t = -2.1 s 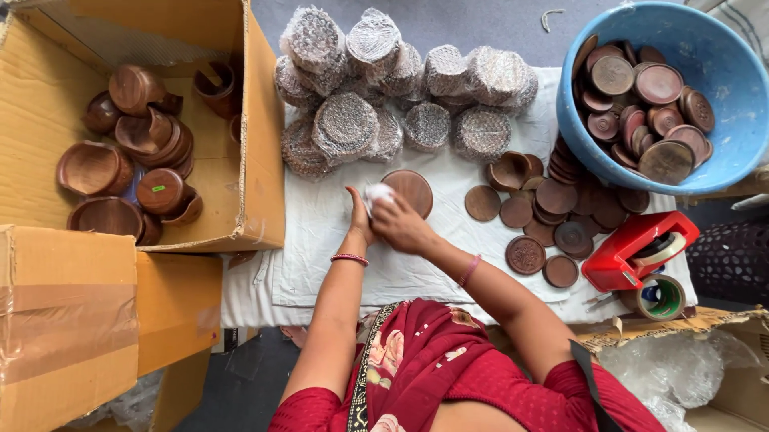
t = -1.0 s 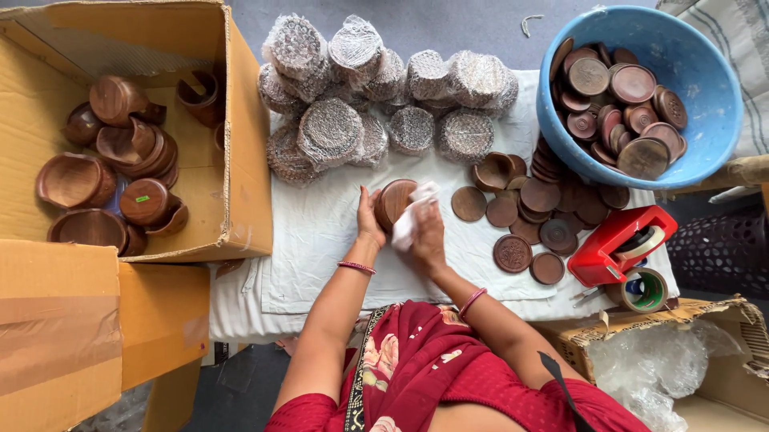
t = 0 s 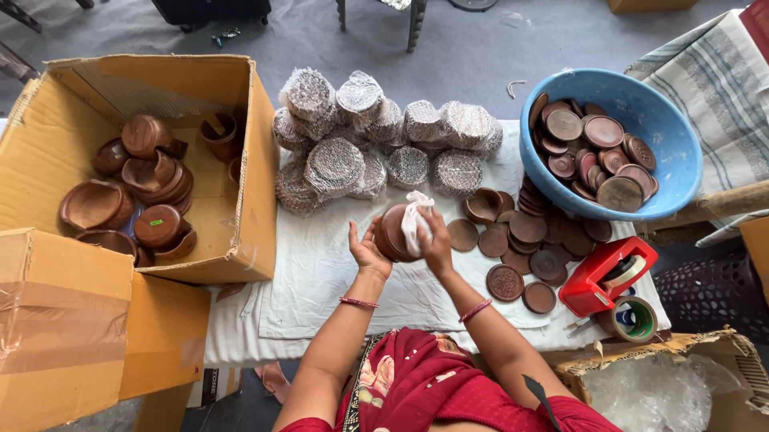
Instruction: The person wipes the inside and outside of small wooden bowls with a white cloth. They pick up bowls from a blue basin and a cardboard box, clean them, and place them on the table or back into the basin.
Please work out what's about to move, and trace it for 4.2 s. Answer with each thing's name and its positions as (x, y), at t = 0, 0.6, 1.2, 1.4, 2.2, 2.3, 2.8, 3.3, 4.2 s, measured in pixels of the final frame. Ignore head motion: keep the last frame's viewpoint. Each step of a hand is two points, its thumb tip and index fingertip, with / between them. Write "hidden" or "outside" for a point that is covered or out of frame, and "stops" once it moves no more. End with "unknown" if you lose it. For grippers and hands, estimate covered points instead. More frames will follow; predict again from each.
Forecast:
wooden bowl with notched rim: (398, 233) (410, 231) (377, 202) (390, 202) (383, 220) (387, 226) (381, 228) (379, 229) (413, 212)
white cloth: (415, 221) (420, 194) (415, 219) (396, 236) (402, 222) (397, 208) (382, 222) (380, 211) (411, 239)
left hand: (349, 223)/(378, 217) (392, 208)/(400, 200) (340, 210)/(367, 192) (349, 200)/(374, 195) (371, 212)/(370, 199) (366, 212)/(377, 202) (362, 212)/(373, 205) (357, 213)/(368, 210) (416, 215)/(396, 192)
right hand: (418, 227)/(419, 208) (426, 192)/(412, 193) (414, 222)/(411, 209) (392, 244)/(392, 228) (401, 230)/(402, 217) (400, 216)/(407, 200) (382, 238)/(379, 227) (378, 227)/(387, 208) (417, 233)/(420, 224)

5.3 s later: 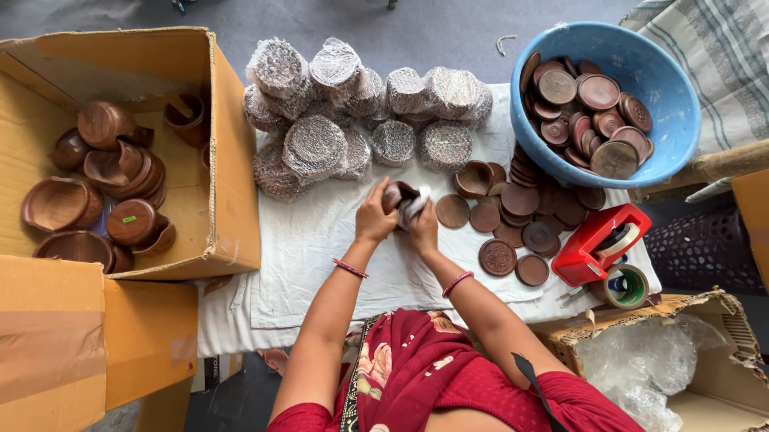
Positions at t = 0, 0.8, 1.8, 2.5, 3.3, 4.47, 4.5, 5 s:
wooden bowl with notched rim: (400, 202) (398, 213) (387, 216) (394, 216) (395, 216) (399, 220) (398, 218) (393, 208)
white cloth: (416, 205) (402, 195) (400, 196) (407, 195) (396, 195) (403, 205) (401, 202) (401, 192)
left hand: (394, 209)/(386, 176) (391, 208)/(390, 181) (383, 215)/(377, 184) (380, 214)/(385, 186) (391, 220)/(388, 185) (385, 226)/(389, 173) (384, 224)/(385, 171) (386, 217)/(383, 180)
right hand: (417, 207)/(426, 189) (407, 205)/(407, 179) (405, 204)/(412, 188) (406, 206)/(405, 191) (400, 201)/(391, 186) (409, 218)/(405, 207) (409, 219)/(405, 207) (401, 203)/(399, 184)

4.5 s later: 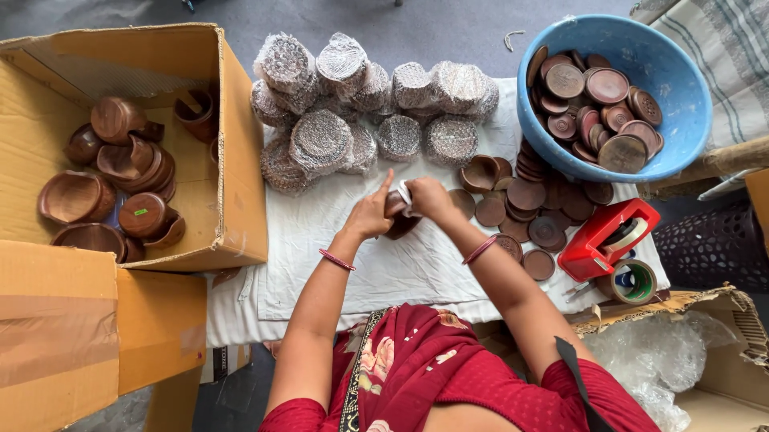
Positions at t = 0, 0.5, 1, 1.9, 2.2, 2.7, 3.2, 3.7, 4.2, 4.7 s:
wooden bowl with notched rim: (401, 214) (396, 204) (391, 196) (394, 189) (396, 200) (383, 191) (395, 199) (401, 213) (382, 202) (343, 199)
white cloth: (405, 198) (404, 187) (405, 178) (415, 163) (411, 178) (410, 182) (422, 174) (415, 195) (383, 210) (364, 197)
left hand: (388, 220)/(389, 166) (389, 213)/(387, 175) (385, 205)/(378, 168) (393, 211)/(389, 178) (391, 230)/(392, 184) (382, 205)/(381, 183) (398, 195)/(389, 176) (402, 212)/(388, 194) (361, 200)/(359, 180) (340, 200)/(337, 181)
right hand: (413, 215)/(409, 202) (405, 199)/(402, 180) (404, 186)/(405, 168) (409, 171)/(409, 157) (411, 187)/(410, 170) (409, 185)/(408, 168) (405, 188)/(406, 176) (410, 222)/(407, 206) (388, 226)/(381, 220) (356, 202)/(357, 193)

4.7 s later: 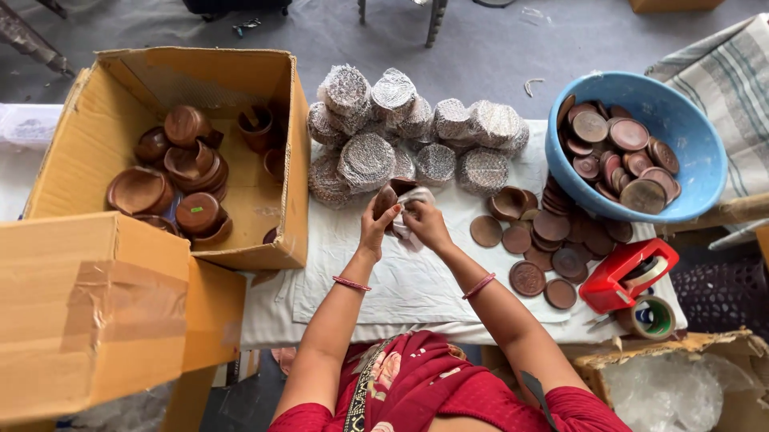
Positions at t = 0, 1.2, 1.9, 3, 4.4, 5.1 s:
wooden bowl with notched rim: (395, 206) (414, 217) (437, 224) (422, 230) (423, 216) (417, 216)
white cloth: (412, 206) (458, 226) (447, 194) (432, 197) (407, 201) (429, 188)
left hand: (396, 206)/(389, 190) (391, 205)/(385, 212) (416, 209)/(423, 207) (396, 218)/(406, 218) (385, 205)/(410, 202) (380, 209)/(401, 209)
right hand: (404, 211)/(406, 203) (462, 200)/(459, 204) (465, 192)/(462, 176) (426, 221)/(434, 196) (404, 242)/(405, 210) (419, 209)/(430, 186)

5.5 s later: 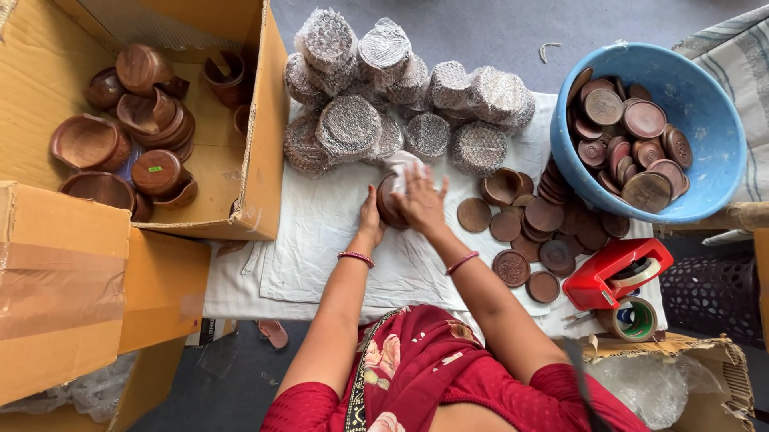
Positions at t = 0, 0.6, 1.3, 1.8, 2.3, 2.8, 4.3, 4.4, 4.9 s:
wooden bowl with notched rim: (400, 200) (401, 201) (410, 204) (412, 204) (413, 205) (419, 204) (408, 208) (408, 215) (397, 214)
white cloth: (405, 170) (414, 174) (396, 197) (397, 197) (402, 199) (421, 197) (402, 205) (400, 216) (418, 221)
left hand: (369, 185)/(387, 186) (370, 188)/(383, 187) (373, 189)/(391, 190) (379, 192)/(394, 191) (380, 191)/(396, 192) (390, 190)/(405, 189) (387, 191)/(388, 181) (391, 194)/(393, 186) (394, 190)/(386, 184)
right hand: (391, 197)/(403, 169) (401, 199)/(416, 172) (379, 239)/(395, 201) (379, 239)/(395, 202) (383, 237)/(401, 202) (399, 232)/(418, 202) (391, 231)/(388, 213) (401, 242)/(390, 229) (426, 214)/(418, 209)

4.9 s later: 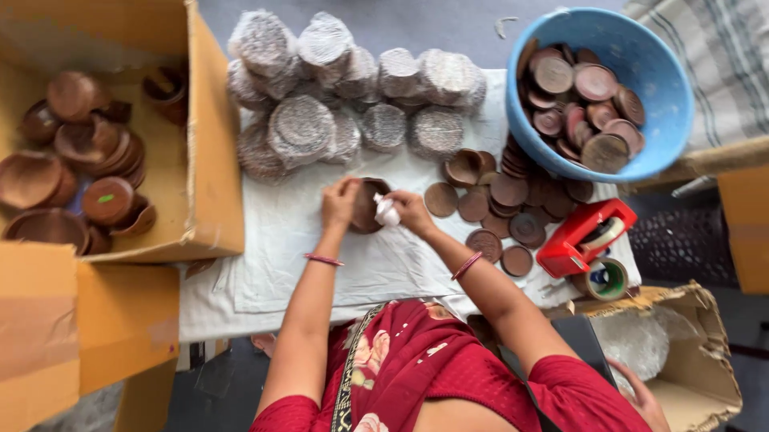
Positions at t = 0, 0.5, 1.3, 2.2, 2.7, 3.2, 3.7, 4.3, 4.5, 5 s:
wooden bowl with notched rim: (367, 205) (314, 194) (321, 194) stops
white cloth: (386, 210) (579, 144) (508, 168) (582, 122) (536, 126) (439, 211) (404, 182) (395, 169) (415, 148) (383, 185)
brown wooden coaster: hidden (611, 118) (471, 148) (403, 193) (403, 200) (402, 202) (384, 181) (377, 180) (391, 181) (373, 171)
reddish wooden coaster: hidden hidden hidden hidden hidden (440, 176) (420, 171) stops
left hand: (357, 182)/(350, 177) (313, 186)/(300, 174) (479, 165)/(463, 124) (405, 189)/(396, 182) (406, 193)/(397, 185) (391, 185)/(392, 181) (384, 178)/(384, 161) (352, 165)/(376, 150) (370, 168)/(398, 154) (347, 169)/(374, 153)
right hand: (392, 202)/(384, 198) (604, 113)/(610, 115) (515, 137)/(510, 123) (598, 94)/(603, 91) (537, 122)/(542, 115) (436, 204)/(436, 175) (395, 190)/(398, 173) (387, 195)/(386, 175) (392, 175)/(395, 147) (377, 192)/(378, 162)

